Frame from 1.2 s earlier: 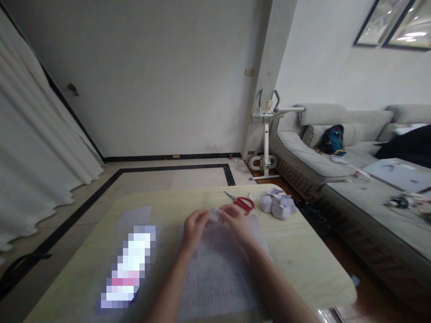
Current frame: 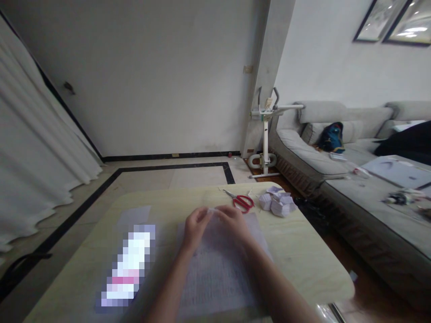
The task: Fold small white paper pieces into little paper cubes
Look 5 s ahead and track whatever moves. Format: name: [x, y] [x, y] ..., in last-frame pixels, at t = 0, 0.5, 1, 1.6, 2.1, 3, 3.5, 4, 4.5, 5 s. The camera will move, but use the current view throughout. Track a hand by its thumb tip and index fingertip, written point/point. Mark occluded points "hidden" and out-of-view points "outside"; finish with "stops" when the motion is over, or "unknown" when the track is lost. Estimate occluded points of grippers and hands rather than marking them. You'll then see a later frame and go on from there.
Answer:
left hand: [212, 214]/[211, 210] [211, 213]/[209, 210] [210, 213]/[208, 210] [212, 213]/[210, 211] [213, 214]/[210, 208] [216, 218]/[219, 220] [217, 219]/[219, 224] [211, 215]/[215, 221] [207, 216]/[210, 225] [207, 216]/[209, 224]

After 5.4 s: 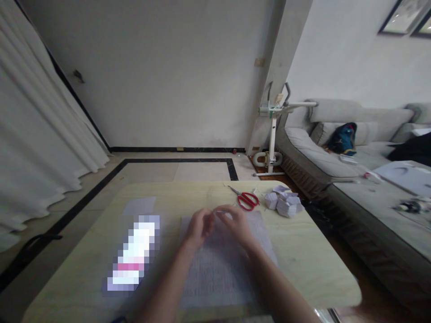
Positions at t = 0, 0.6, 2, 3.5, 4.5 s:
small white folded paper piece: [217, 214] [223, 205] [220, 208] [222, 211] [221, 206]
left hand: [210, 211]/[213, 218] [220, 211]/[220, 212] [217, 209]/[216, 215] [220, 211]/[220, 218] [217, 209]/[216, 203]
right hand: [219, 212]/[216, 211] [223, 208]/[222, 205] [224, 206]/[222, 209] [223, 209]/[222, 213] [225, 208]/[227, 206]

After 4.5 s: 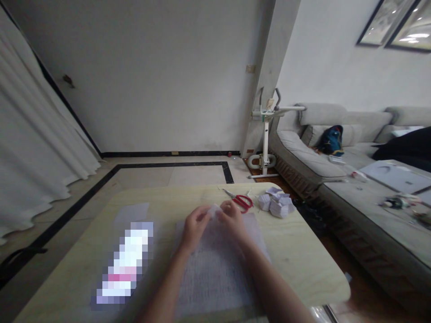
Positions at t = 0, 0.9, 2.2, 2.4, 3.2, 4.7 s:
left hand: [211, 213]/[211, 207] [212, 214]/[213, 207] [210, 211]/[211, 208] [210, 211]/[211, 208] [209, 211]/[212, 210] [208, 210]/[209, 218]
right hand: [219, 212]/[221, 209] [219, 212]/[214, 209] [218, 211]/[215, 207] [218, 210]/[215, 208] [219, 210]/[216, 210] [219, 211]/[217, 217]

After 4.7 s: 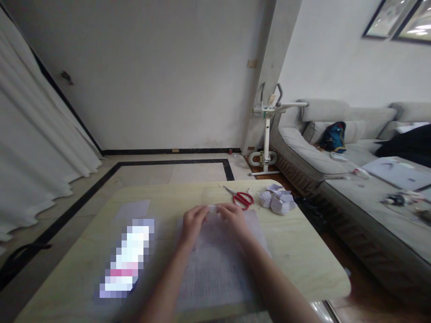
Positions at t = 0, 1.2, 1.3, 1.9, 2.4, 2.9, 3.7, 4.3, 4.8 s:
left hand: [209, 207]/[210, 215] [214, 211]/[215, 216] [213, 210]/[214, 214] [215, 211]/[217, 216] [215, 211]/[217, 216] [217, 212]/[218, 216] [213, 208]/[215, 211] stops
right hand: [219, 208]/[217, 214] [217, 209]/[216, 213] [217, 209]/[217, 214] [220, 210]/[221, 215] [220, 207]/[221, 214] [219, 208]/[220, 212] [216, 207]/[216, 213] [217, 206]/[217, 214] [218, 208]/[214, 205]

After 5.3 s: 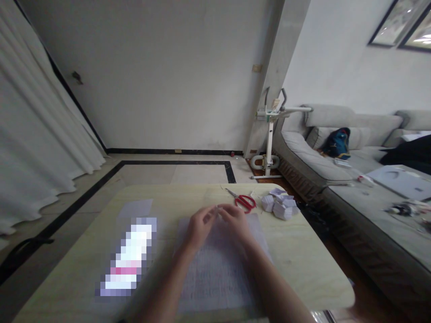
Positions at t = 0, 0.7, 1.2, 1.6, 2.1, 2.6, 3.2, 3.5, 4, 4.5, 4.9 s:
left hand: [217, 214]/[218, 207] [213, 213]/[215, 207] [214, 215]/[217, 211] [213, 212]/[215, 211] [217, 212]/[216, 211] [220, 216]/[220, 220] [220, 216]/[216, 223] [217, 213]/[214, 220] [213, 211]/[213, 212] [214, 212]/[215, 213] [216, 213]/[216, 214]
right hand: [220, 210]/[216, 209] [219, 212]/[216, 203] [218, 216]/[216, 214] [218, 213]/[215, 213] [219, 213]/[220, 205] [222, 209]/[221, 213] [220, 210]/[221, 214] [219, 211]/[218, 214] [218, 214]/[218, 220] [216, 214]/[219, 222] [220, 213]/[218, 215]

